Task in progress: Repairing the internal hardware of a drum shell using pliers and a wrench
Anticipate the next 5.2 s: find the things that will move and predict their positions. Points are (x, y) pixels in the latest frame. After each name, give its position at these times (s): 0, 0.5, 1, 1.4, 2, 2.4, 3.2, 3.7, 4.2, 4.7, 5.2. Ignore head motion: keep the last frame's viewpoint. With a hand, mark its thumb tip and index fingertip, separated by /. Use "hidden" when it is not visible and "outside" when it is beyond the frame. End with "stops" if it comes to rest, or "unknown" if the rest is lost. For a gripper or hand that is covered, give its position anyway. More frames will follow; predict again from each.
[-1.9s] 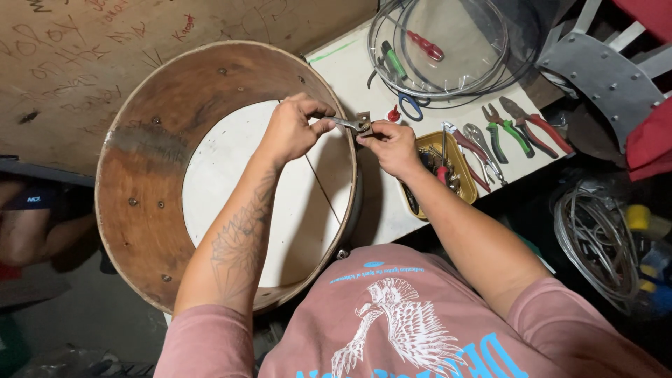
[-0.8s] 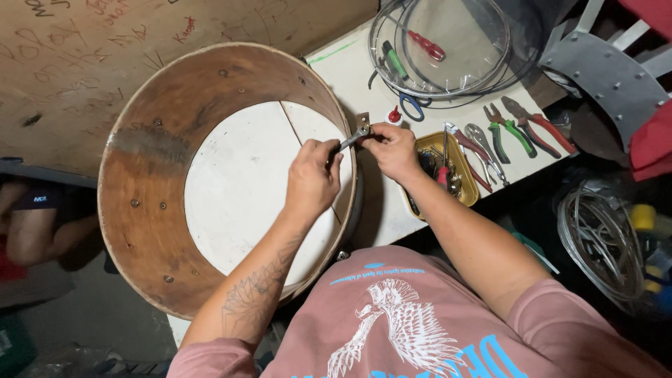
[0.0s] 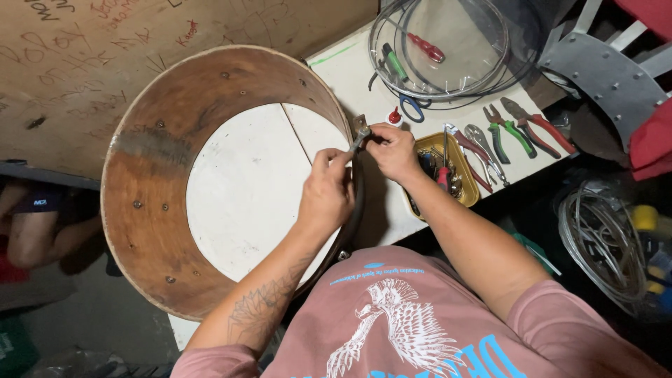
small steel wrench: (352, 150) (374, 156) hidden hidden hidden hidden (327, 146) (335, 138) (364, 176) (360, 176) (359, 180)
left hand: (347, 177)/(353, 158) (389, 211)/(398, 182) (411, 190)/(397, 163) (422, 191)/(415, 170) (427, 98)/(409, 92) (419, 83)/(389, 83) (305, 139)/(305, 145) (330, 150)/(324, 144) (367, 177)/(353, 177) stops
right hand: (365, 141)/(362, 135) (360, 145)/(362, 139) (351, 141)/(357, 131) (317, 154)/(321, 144) (350, 150)/(354, 142) (360, 157)/(391, 156) (354, 144)/(355, 142) (356, 145)/(356, 140) (405, 161)/(409, 150) (434, 185)/(441, 168) (490, 159)/(488, 154)

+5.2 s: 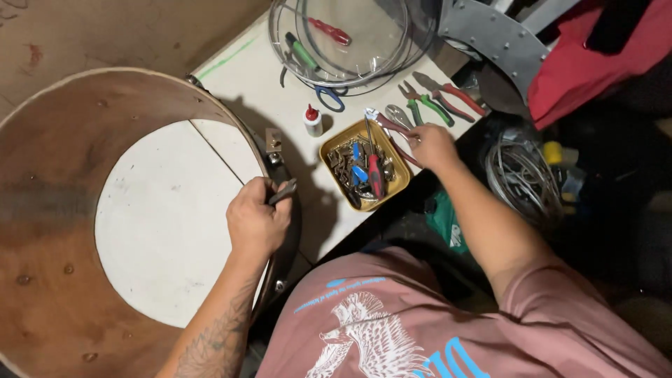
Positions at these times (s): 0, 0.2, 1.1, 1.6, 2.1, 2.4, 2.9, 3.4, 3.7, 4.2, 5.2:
small steel wrench: (280, 194) (267, 200) (215, 207) (209, 209) (208, 208) (212, 204) (227, 172) (241, 154) (243, 145) (247, 134) (250, 142)
maroon-handled slip-joint pliers: (393, 128) (383, 121) (421, 127) (335, 158) (307, 150) stops
left hand: (285, 186)/(273, 193) (268, 184)/(266, 192) (221, 198)/(224, 206) (214, 201)/(222, 210) (212, 203)/(222, 212) (217, 201)/(224, 212) (226, 182)/(225, 168) (237, 161)/(238, 150) (237, 148)/(241, 136) (234, 134)/(250, 126) (245, 142)/(245, 135)
right hand: (411, 135)/(408, 130) (390, 143)/(389, 135) (414, 122)/(407, 127) (361, 183)/(331, 162) (341, 163)/(334, 154) (337, 158)/(340, 153) (342, 161)/(324, 131) (338, 150)/(319, 132) (346, 153)/(318, 129) (347, 153)/(320, 130) (341, 149)/(320, 133)

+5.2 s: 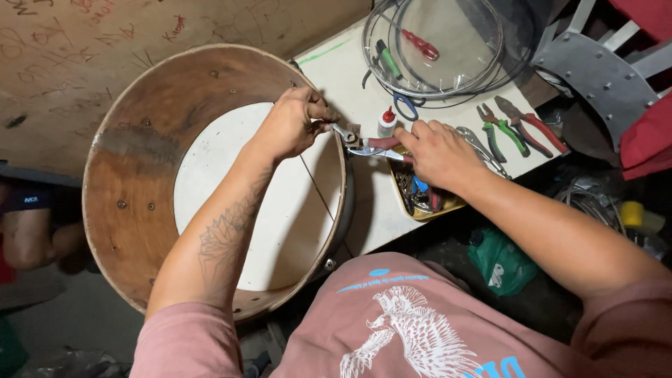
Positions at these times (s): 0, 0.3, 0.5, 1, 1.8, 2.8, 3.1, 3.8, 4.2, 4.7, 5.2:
small steel wrench: (336, 128) (337, 129) (335, 129) (334, 140) (339, 153) (340, 155) (340, 155) (350, 159) (337, 156) (339, 122) (357, 115)
small metal bracket with nut: (353, 133) (353, 134) (353, 134) (353, 140) (350, 144) (348, 143) (348, 144) (352, 148) (359, 148) (351, 145) (352, 141)
left hand: (332, 127)/(333, 120) (333, 127)/(335, 121) (330, 130)/(334, 123) (325, 142)/(327, 135) (330, 166)/(323, 169) (331, 166)/(330, 160) (329, 171)/(333, 157) (343, 183)/(345, 171) (337, 165)/(338, 153) (343, 135)/(332, 134) (350, 128)/(349, 121)
right hand: (417, 151)/(401, 132) (418, 152)/(400, 133) (416, 150)/(400, 132) (406, 151)/(401, 132) (417, 156)/(403, 134) (401, 145)/(401, 130) (400, 146)/(404, 138) (400, 151)/(406, 141) (406, 149)/(405, 144) (406, 147)/(403, 136) (411, 154)/(399, 140)

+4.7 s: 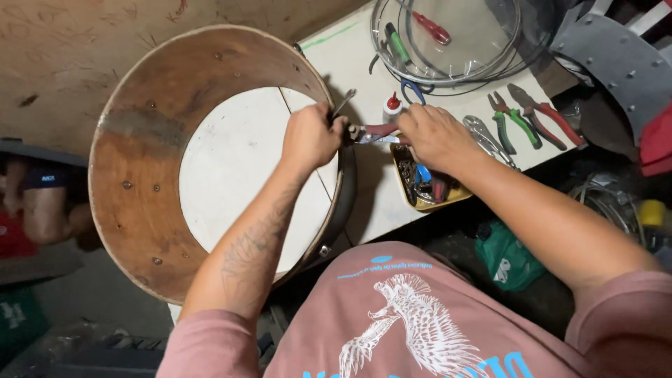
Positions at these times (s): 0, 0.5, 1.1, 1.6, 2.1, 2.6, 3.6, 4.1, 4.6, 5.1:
small steel wrench: (339, 107) (357, 100) (355, 101) (334, 96) (314, 126) (325, 123) (328, 131) (337, 143) (341, 148) (350, 157)
left hand: (343, 121)/(332, 119) (350, 113)/(349, 107) (351, 111)/(339, 113) (340, 106)/(335, 99) (306, 134)/(310, 122) (321, 126)/(322, 118) (320, 139)/(314, 136) (327, 171)/(322, 158) (332, 171)/(335, 151) (350, 188)/(348, 175)
right hand: (407, 135)/(404, 124) (413, 143)/(401, 128) (430, 133)/(401, 126) (419, 129)/(404, 108) (417, 129)/(406, 113) (419, 130)/(406, 114) (420, 132)/(407, 117) (418, 131)/(410, 118) (420, 134)/(410, 122) (419, 139)/(412, 126)

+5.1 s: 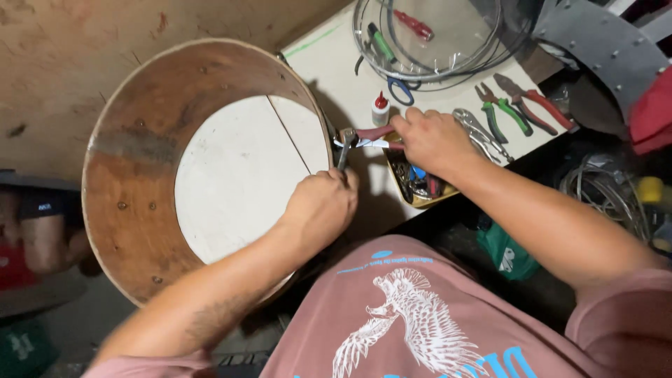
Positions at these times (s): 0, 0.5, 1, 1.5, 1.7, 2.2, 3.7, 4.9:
small steel wrench: (342, 161) (351, 146) (351, 134) (352, 123) (352, 118) (350, 110) (345, 110) (322, 113)
left hand: (344, 192)/(342, 179) (364, 204)/(350, 187) (412, 190)/(382, 158) (428, 143)/(398, 129) (417, 81)/(377, 97) (396, 62)/(365, 63) (378, 53)/(354, 64) (306, 55)/(298, 80)
right hand: (410, 137)/(401, 125) (410, 132)/(397, 121) (407, 146)/(411, 121) (409, 151)/(411, 133) (397, 146)/(399, 132) (399, 139)/(396, 133) (408, 137)/(403, 127) (407, 135)/(397, 117)

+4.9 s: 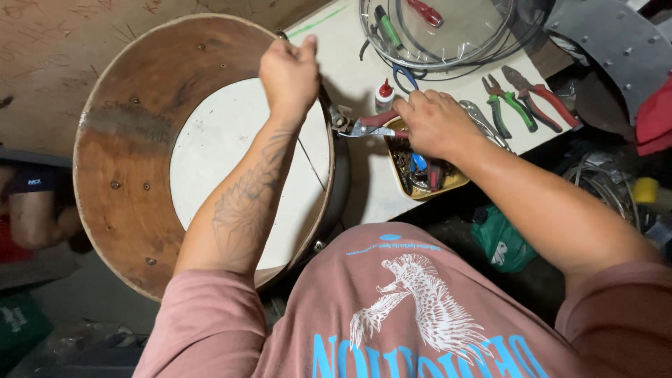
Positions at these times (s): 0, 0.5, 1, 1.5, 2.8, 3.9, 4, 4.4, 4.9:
small steel wrench: (324, 99) (302, 126) (309, 130) (333, 150) hidden (314, 159) (322, 161) (352, 155) hidden
small metal bracket with nut: (340, 117) (339, 126) (338, 122) (339, 124) hidden (333, 133) (337, 131) (336, 132) hidden
left hand: (310, 36)/(300, 63) (273, 110)/(277, 112) (306, 135)/(285, 133) (338, 167)/(319, 175) (415, 82)/(376, 80) (300, 188)/(294, 194) (325, 188)/(307, 197) (366, 202)/(369, 177) (400, 143)/(392, 133)
right hand: (410, 125)/(401, 105) (410, 121)/(401, 106) (412, 121)/(401, 106) (413, 128)/(404, 110) (400, 136)/(410, 119) (399, 124)/(388, 109) (400, 124)/(389, 109) (400, 129)/(386, 112) (393, 152)/(398, 108)

